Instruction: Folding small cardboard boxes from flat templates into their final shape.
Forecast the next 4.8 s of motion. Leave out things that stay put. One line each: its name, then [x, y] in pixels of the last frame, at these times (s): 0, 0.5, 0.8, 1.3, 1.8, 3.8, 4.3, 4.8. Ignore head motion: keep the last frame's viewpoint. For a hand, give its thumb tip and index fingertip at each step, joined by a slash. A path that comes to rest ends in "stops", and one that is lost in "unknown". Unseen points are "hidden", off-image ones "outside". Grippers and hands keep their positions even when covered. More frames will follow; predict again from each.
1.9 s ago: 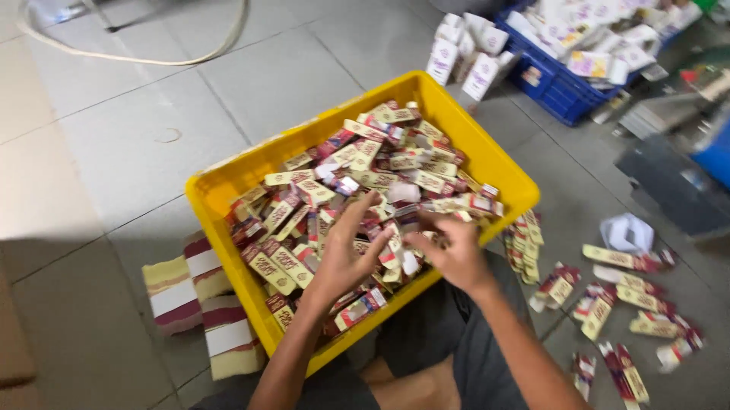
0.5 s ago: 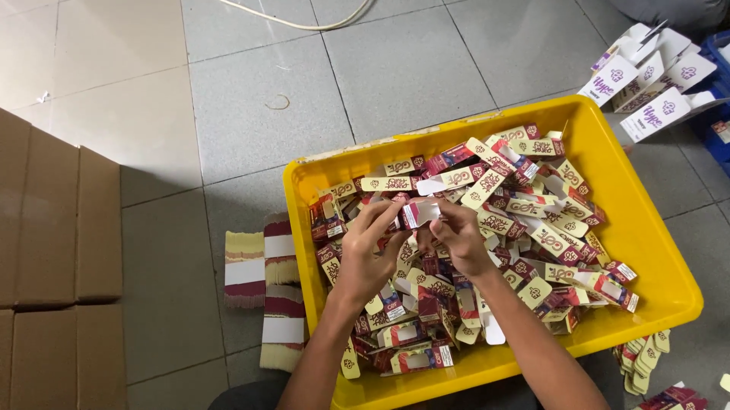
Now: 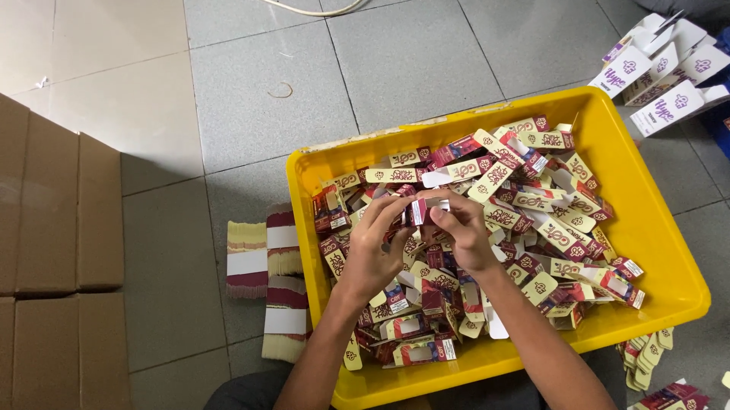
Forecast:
maroon and cream small carton: [424, 212] [428, 210] [429, 210] [431, 217] [430, 215] [408, 227] [407, 223] [406, 199]
left hand: [409, 228]/[412, 195] [410, 228]/[416, 194] [409, 229]/[415, 194] [409, 231]/[433, 216] [413, 228]/[429, 210] [422, 241]/[424, 212] [422, 238]/[423, 207] [408, 220]/[411, 199]
right hand: [433, 209]/[414, 201] [444, 205]/[416, 197] [443, 211]/[418, 198] [441, 223]/[418, 204] [444, 220]/[413, 203] unknown

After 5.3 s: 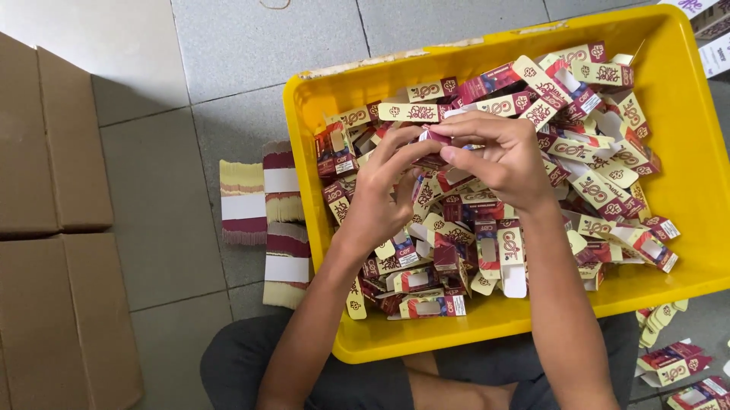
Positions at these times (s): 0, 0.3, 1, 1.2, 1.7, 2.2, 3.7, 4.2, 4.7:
maroon and cream small carton: [431, 146] [430, 150] [432, 147] [424, 145] [411, 153] [408, 157] [405, 150] [414, 156] [409, 157]
left hand: [415, 166]/[442, 143] [418, 170]/[440, 137] [414, 162]/[424, 127] [423, 166]/[416, 123] [413, 170]/[407, 131] [410, 175]/[405, 137] [412, 167]/[403, 125] [413, 175]/[412, 140] [410, 173]/[411, 140]
right hand: [446, 148]/[438, 128] [448, 151]/[440, 132] [457, 139]/[451, 127] [450, 138]/[449, 129] [434, 153]/[428, 150] [432, 160]/[425, 157] [421, 161]/[423, 150] [434, 155]/[432, 154] [427, 165]/[427, 158]

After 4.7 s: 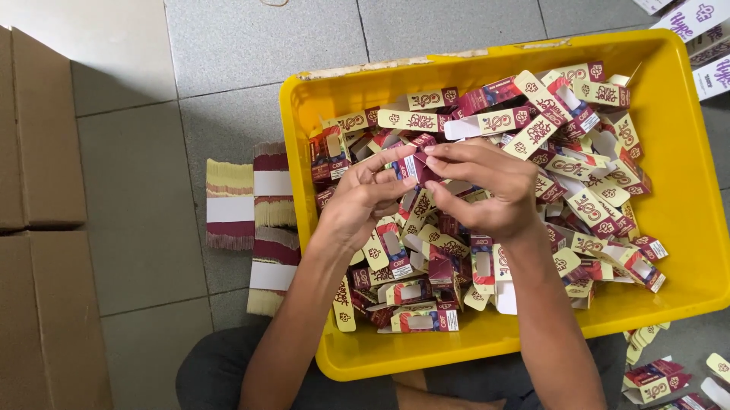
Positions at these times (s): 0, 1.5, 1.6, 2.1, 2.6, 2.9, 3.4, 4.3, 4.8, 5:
maroon and cream small carton: [411, 166] [411, 165] [408, 163] [420, 164] [395, 179] [404, 180] [384, 179] hidden hidden hidden
partly opened maroon and cream carton: hidden hidden hidden [691, 386] [691, 386] [691, 386] outside outside stops
flat carton template with white flap: hidden hidden hidden outside outside outside outside outside [634, 386] [600, 373]
left hand: [411, 183]/[412, 149] [415, 179]/[414, 125] [413, 177]/[413, 123] [403, 162]/[398, 100] [441, 205]/[455, 162] [436, 209]/[460, 177] [442, 180]/[444, 176] [326, 132]/[317, 125] [340, 129]/[338, 125] [342, 129]/[342, 125]
right hand: [429, 176]/[430, 169] [426, 170]/[426, 165] [424, 171]/[424, 170] [430, 168]/[444, 140] [654, 379]/[673, 375] [634, 364]/[652, 384] [632, 393]/[625, 392] outside outside/[700, 402] outside

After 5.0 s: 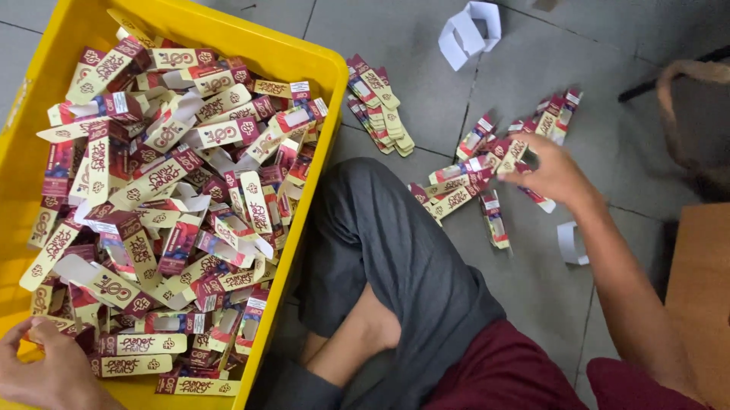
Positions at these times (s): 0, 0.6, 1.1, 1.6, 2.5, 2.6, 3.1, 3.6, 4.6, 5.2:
maroon and cream small carton: [565, 115] [563, 118] [512, 106] [270, 213] outside outside outside outside outside outside
flat cream and maroon carton template: [512, 155] [510, 170] [510, 170] hidden hidden hidden hidden hidden hidden hidden
flat cream and maroon carton template: [546, 122] [539, 134] [497, 132] [447, 197] hidden hidden hidden hidden hidden hidden
left hand: [35, 327]/[33, 324] [40, 324]/[41, 330] [56, 318]/[58, 323] [101, 301]/[64, 288] outside outside/[4, 332] [4, 345]/[28, 333] outside/[33, 351] [21, 349]/[29, 344] outside/[3, 348]
right hand: [500, 186]/[507, 142] [536, 129]/[575, 112] [509, 133]/[524, 94] [286, 241]/[281, 187] [29, 328]/outside [35, 326]/outside [33, 361]/outside [36, 342]/[7, 330] [38, 330]/outside [31, 335]/outside

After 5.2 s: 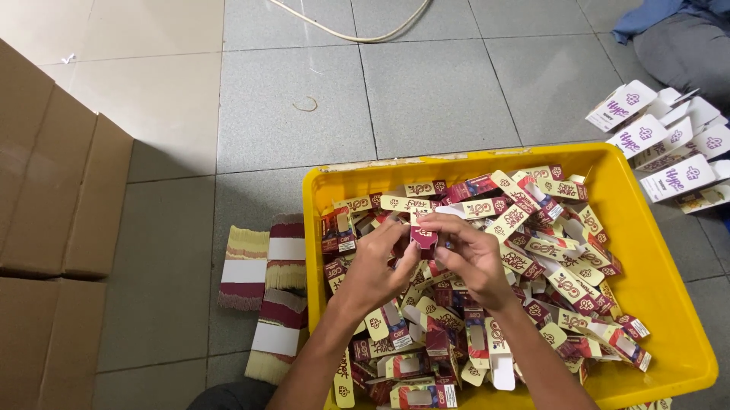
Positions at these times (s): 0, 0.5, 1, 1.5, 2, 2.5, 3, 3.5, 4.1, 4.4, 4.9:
maroon and cream small carton: [423, 236] [417, 238] [410, 237] [410, 241] [408, 241] [409, 240] [412, 241] [413, 239] [416, 238] [420, 241] [424, 241]
left hand: [418, 242]/[419, 238] [424, 251]/[413, 255] [408, 249]/[406, 257] [415, 249]/[412, 261] [414, 244]/[408, 254] [413, 241]/[404, 251] [418, 240]/[413, 253] [415, 242]/[415, 251] [417, 241]/[418, 249] [420, 243]/[419, 253] [421, 249]/[432, 247]
right hand: [439, 253]/[423, 228] [439, 247]/[433, 239] [427, 251]/[420, 243] [433, 253]/[429, 233] [430, 244]/[426, 235] [431, 240]/[429, 237] [432, 241]/[433, 242] [428, 246]/[431, 246] stops

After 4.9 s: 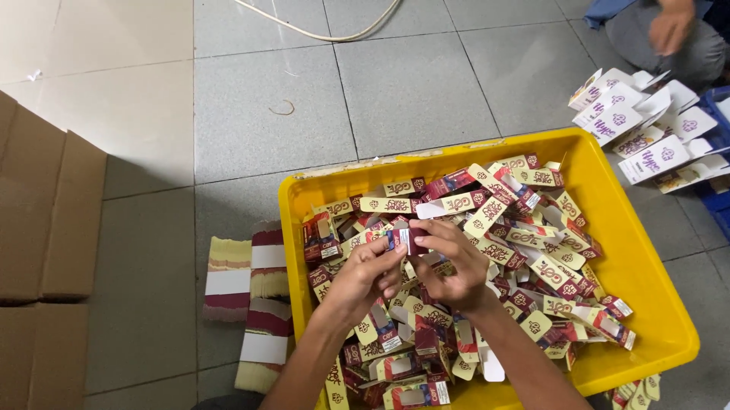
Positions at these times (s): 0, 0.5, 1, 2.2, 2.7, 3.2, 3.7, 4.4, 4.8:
maroon and cream small carton: [404, 240] [401, 248] [398, 252] [408, 252] [403, 250] [409, 268] hidden hidden hidden
maroon and cream small carton: hidden hidden hidden hidden hidden hidden [428, 252] [404, 227] [396, 239]
left hand: [402, 249]/[413, 246] [398, 254]/[405, 257] [390, 259]/[391, 262] [404, 245]/[417, 254] [396, 246]/[403, 251] [404, 251]/[413, 251] [420, 271]/[434, 243] [401, 248]/[395, 224] [393, 255]/[389, 244]
right hand: [409, 251]/[414, 243] [408, 254]/[407, 249] [413, 251]/[405, 260] unknown

